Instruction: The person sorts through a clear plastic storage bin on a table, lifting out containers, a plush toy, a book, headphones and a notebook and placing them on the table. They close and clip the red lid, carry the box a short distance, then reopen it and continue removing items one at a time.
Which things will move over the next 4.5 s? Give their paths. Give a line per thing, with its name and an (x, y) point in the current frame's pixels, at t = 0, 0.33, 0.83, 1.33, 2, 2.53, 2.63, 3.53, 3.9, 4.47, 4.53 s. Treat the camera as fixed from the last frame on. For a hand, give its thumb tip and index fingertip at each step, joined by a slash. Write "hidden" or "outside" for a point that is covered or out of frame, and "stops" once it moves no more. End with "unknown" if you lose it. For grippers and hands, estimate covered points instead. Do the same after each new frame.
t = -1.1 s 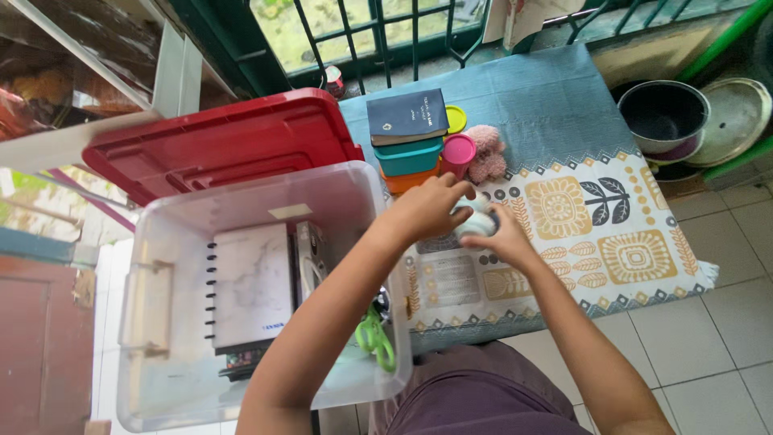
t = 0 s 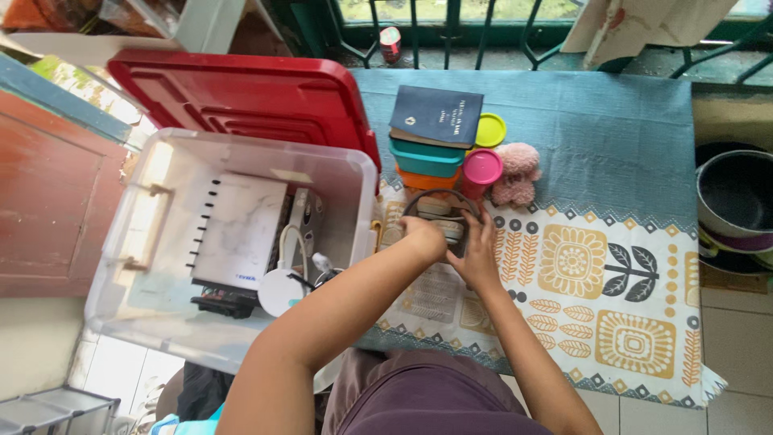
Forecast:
grey pencil case with stickers: (303, 221) (303, 221) (303, 221) (305, 233) (315, 224) (268, 206) (249, 202) (222, 143) (214, 161) (201, 177) (208, 175)
left hand: (440, 258)/(431, 238) (478, 230)/(477, 219) (291, 159)/(300, 150) (286, 190)/(301, 187) (299, 214)/(306, 202) (265, 194)/(296, 159) (261, 175)/(296, 164) (192, 109)/(228, 100) (175, 99)/(224, 105) (169, 101)/(215, 117) (172, 103)/(221, 110)
right hand: (437, 247)/(464, 203) (441, 249)/(471, 211) (440, 191)/(454, 169) (290, 192)/(309, 189) (302, 200)/(334, 213) (252, 167)/(285, 188) (238, 148)/(261, 171) (239, 161)/(261, 152) (217, 187)/(242, 165) (217, 190)/(238, 186) (215, 181)/(235, 175)

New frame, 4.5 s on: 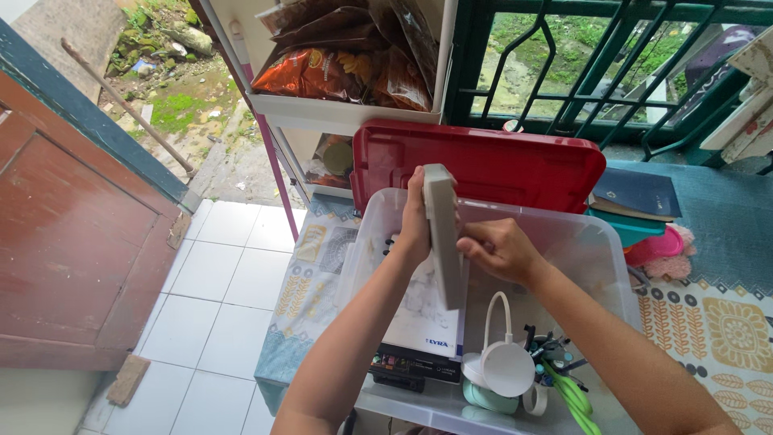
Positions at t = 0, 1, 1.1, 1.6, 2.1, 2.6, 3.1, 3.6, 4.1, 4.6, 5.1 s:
grey pencil case with stickers: (443, 236) (449, 200) (449, 200) (450, 201) (530, 196) outside (766, 337) (700, 323) (657, 307) (658, 298) (710, 303)
left hand: (417, 169)/(451, 178) (440, 174)/(424, 163) (440, 174)/(423, 163) (446, 176)/(426, 165) (486, 204)/(457, 164) outside (743, 309)/(696, 286) (673, 332)/(627, 313) (656, 352)/(634, 334) (662, 332)/(641, 323) (725, 243)/(772, 197)
right hand: (461, 242)/(457, 237) (465, 220)/(472, 217) (465, 220)/(472, 218) (467, 219)/(472, 214) (554, 212)/(566, 181) outside outside (747, 310)/(752, 305) (704, 294)/(717, 293) (705, 287)/(727, 282) (748, 256)/(759, 243)

